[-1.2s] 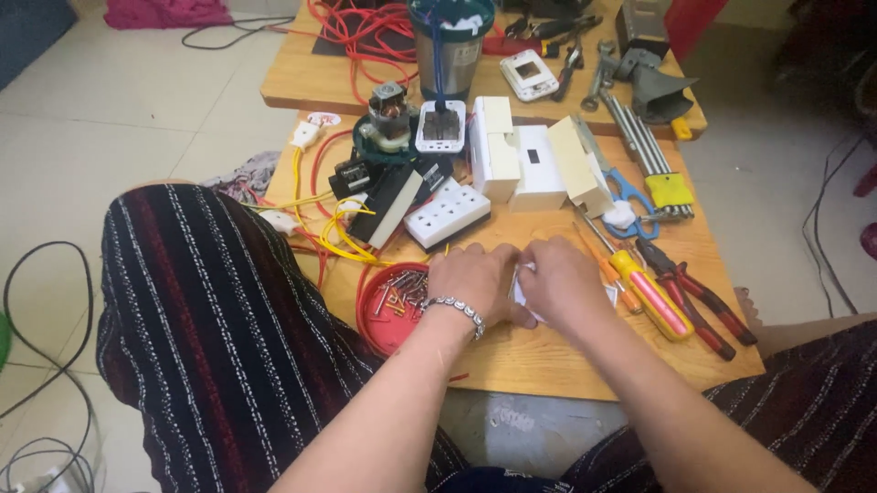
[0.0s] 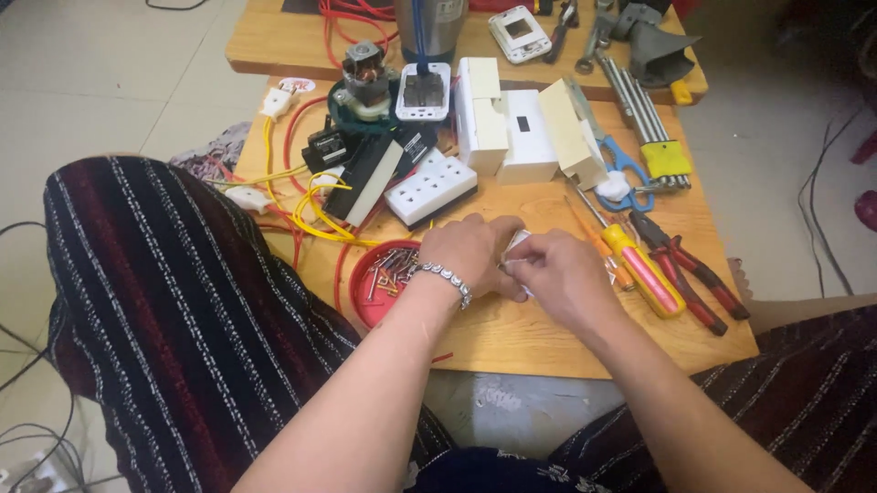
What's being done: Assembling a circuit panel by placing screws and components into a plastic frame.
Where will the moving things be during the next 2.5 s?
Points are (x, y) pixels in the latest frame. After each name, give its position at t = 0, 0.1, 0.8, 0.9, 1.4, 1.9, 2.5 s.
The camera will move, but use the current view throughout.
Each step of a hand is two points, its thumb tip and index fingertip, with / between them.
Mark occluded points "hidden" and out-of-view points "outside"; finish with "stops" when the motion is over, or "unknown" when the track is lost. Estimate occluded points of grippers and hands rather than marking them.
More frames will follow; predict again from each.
right hand: (515, 269)/(512, 259) (519, 265)/(515, 256) (519, 270)/(516, 266) (525, 252)/(524, 247) (521, 265)/(519, 263) (518, 271)/(515, 267) (515, 271)/(509, 267)

